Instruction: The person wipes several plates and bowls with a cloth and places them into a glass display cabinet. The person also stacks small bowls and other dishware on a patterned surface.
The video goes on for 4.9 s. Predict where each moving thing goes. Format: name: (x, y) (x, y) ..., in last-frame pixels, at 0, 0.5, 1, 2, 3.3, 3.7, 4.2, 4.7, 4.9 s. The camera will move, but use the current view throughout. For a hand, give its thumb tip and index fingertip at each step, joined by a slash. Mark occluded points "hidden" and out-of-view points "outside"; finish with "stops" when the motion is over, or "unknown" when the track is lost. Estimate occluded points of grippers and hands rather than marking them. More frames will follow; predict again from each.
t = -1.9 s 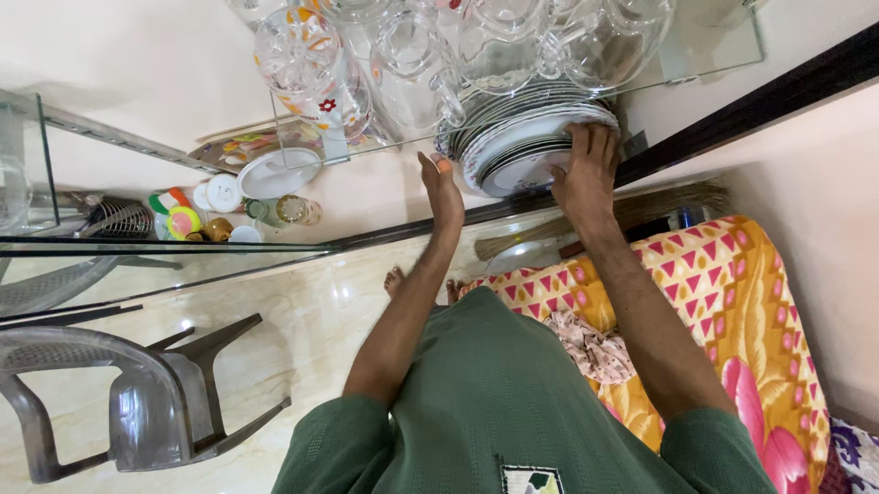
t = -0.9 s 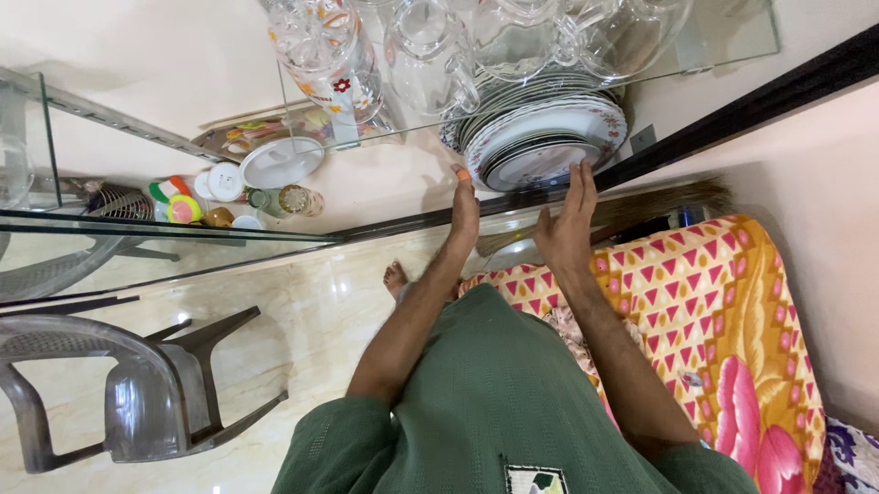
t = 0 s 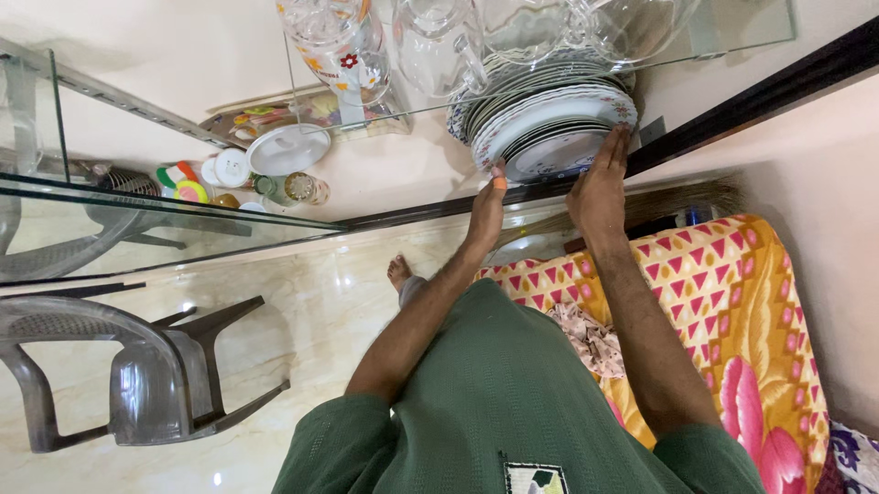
stack of small dark-rimmed plates: (556, 152) (544, 151) (545, 150) (555, 158) (577, 147) stops
left hand: (496, 174)/(501, 166) (499, 172)/(493, 153) (491, 175)/(489, 151) (518, 193)/(499, 156) (463, 219)/(450, 183) (454, 236)/(447, 195) (443, 228)/(450, 192) (470, 296)/(489, 294) (494, 339)/(509, 344)
right hand: (584, 175)/(620, 129) (579, 162)/(618, 117) (583, 152)/(615, 122) (562, 193)/(610, 159) (541, 240)/(561, 209) (510, 267)/(517, 239) (508, 295)/(523, 272) (497, 391)/(520, 378) (502, 427)/(525, 423)

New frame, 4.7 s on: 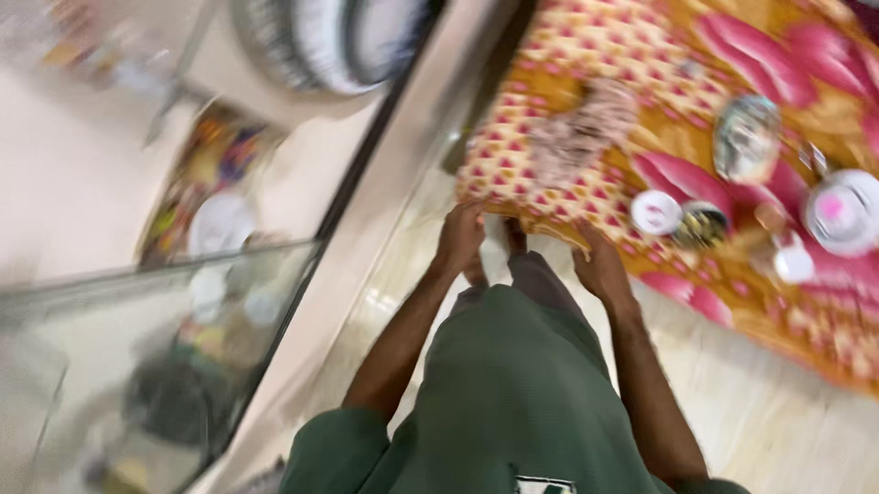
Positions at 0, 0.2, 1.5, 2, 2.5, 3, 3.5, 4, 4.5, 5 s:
white fluted bowl with nested bowls: (843, 213) (843, 213) (843, 213) (843, 213) (867, 255) (872, 235) (736, 206) (626, 191) (570, 199) (566, 181)
pink patterned cloth: (582, 130) (582, 130) (582, 130) (582, 130) (582, 130) (582, 130) (582, 130) (582, 130) (599, 147) (609, 152)
left hand: (478, 221)/(487, 203) (528, 224)/(541, 213) (745, 254)/(739, 247) (756, 252)/(755, 246) (758, 249)/(756, 246) (804, 211)/(789, 211) (686, 184)/(679, 185) (585, 188)/(580, 186) (539, 202)/(534, 199) (533, 194)/(529, 190)
right hand: (575, 249)/(578, 222) (610, 266)/(620, 243) outside outside outside outside (790, 218)/(778, 212) (718, 170)/(698, 168) (618, 152)/(611, 133) (647, 144)/(628, 145)

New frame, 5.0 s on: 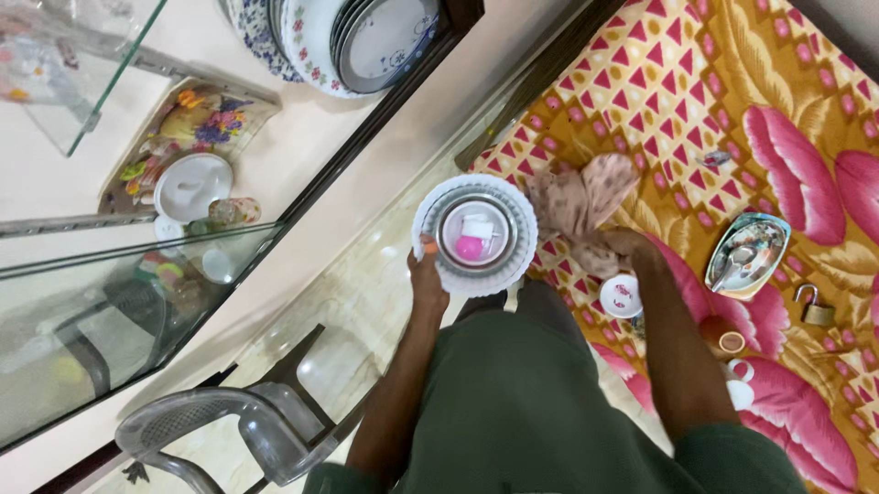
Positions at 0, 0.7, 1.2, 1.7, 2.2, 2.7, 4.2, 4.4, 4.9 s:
white fluted bowl with nested bowls: (474, 235) (495, 243) (509, 253) (514, 266) (509, 256) (523, 255) (544, 314) (548, 318) (556, 317)
pink patterned cloth: (582, 209) (603, 229) (550, 235) (553, 235) (562, 240) (487, 288) (626, 257) (625, 254) (621, 363)
left hand: (431, 237)/(437, 229) (451, 229)/(463, 219) (471, 234)/(480, 230) (472, 239)/(486, 233) (463, 238)/(475, 230) (468, 239)/(479, 233) (488, 253)/(503, 253) (500, 260)/(497, 280) (509, 264)/(511, 278)
right hand: (591, 224)/(580, 215) (527, 263)/(535, 230) (487, 291)/(480, 271) (507, 296)/(491, 269) (535, 286)/(541, 257) (485, 325)/(479, 301) (580, 273)/(540, 269) (586, 275)/(554, 272) (603, 284)/(585, 287)

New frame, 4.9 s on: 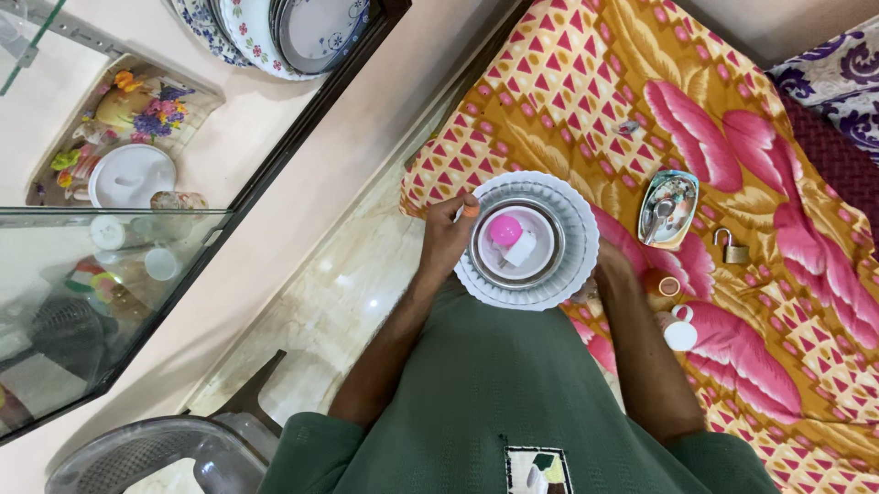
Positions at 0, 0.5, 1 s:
white fluted bowl with nested bowls: (525, 240) (497, 236) (474, 229)
pink patterned cloth: (586, 290) (616, 196) (525, 167)
left hand: (477, 196)/(480, 216) (449, 209)/(457, 220) (429, 217)/(431, 215)
right hand: (561, 217)/(546, 225) (634, 159)/(620, 170) (539, 203)/(508, 198)

